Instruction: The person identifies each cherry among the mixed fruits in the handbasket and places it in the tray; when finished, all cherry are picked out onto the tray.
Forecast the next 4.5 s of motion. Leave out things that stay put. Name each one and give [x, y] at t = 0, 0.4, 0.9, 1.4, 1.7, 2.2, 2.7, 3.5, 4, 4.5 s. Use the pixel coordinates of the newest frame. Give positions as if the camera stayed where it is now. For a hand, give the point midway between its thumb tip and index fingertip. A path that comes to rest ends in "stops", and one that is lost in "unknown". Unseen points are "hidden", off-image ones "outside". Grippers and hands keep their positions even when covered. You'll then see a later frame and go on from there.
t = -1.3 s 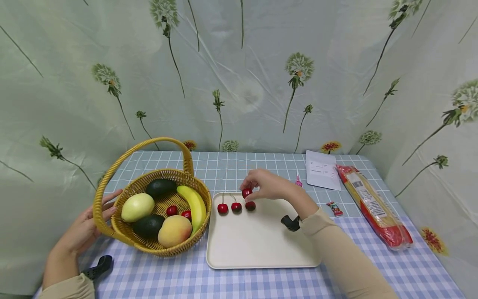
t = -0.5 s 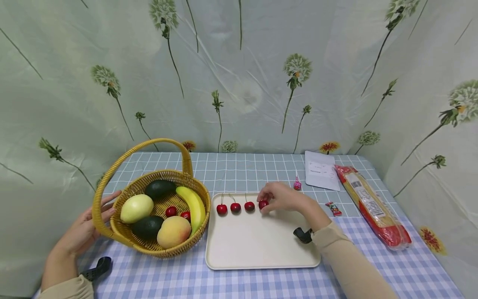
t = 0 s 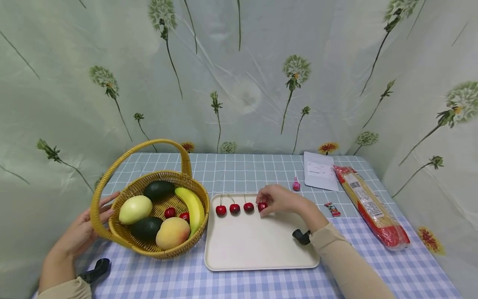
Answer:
right hand: [257, 212] [257, 211] [256, 210] [240, 194] [212, 195] [174, 203] [158, 211] [158, 218] [159, 216] [163, 215]

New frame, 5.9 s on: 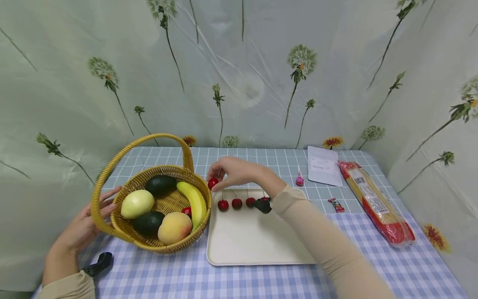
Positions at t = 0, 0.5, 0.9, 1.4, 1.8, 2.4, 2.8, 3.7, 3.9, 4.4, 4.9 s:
red cherry: [213, 183] [241, 184] [260, 187] [274, 195] [276, 200] [277, 203] stops
right hand: [208, 190] [238, 188] [257, 191] [273, 198] [275, 203] [276, 206] [275, 206] [266, 203] [264, 205] [261, 201] [216, 195]

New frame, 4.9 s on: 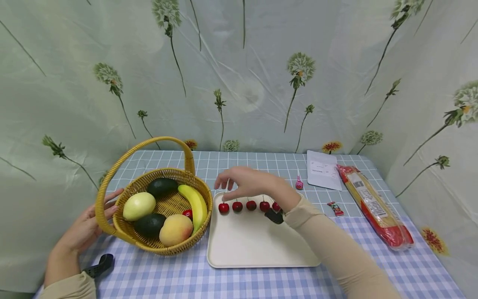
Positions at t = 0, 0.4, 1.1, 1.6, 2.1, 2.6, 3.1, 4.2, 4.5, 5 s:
right hand: [217, 197] [184, 203] [173, 211] [178, 215] [184, 217] [188, 215] [186, 216] [185, 215] [181, 215] [181, 214]

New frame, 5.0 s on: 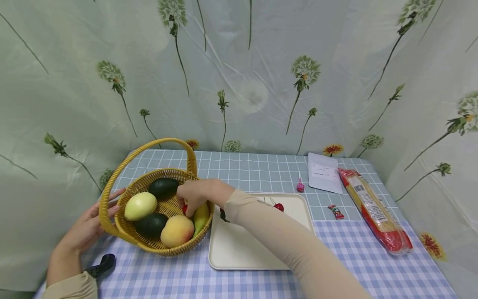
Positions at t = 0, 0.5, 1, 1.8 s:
red cherry: [184, 208] [193, 204] [219, 196] [282, 195]
right hand: [183, 214] [190, 210] [215, 200] [279, 200]

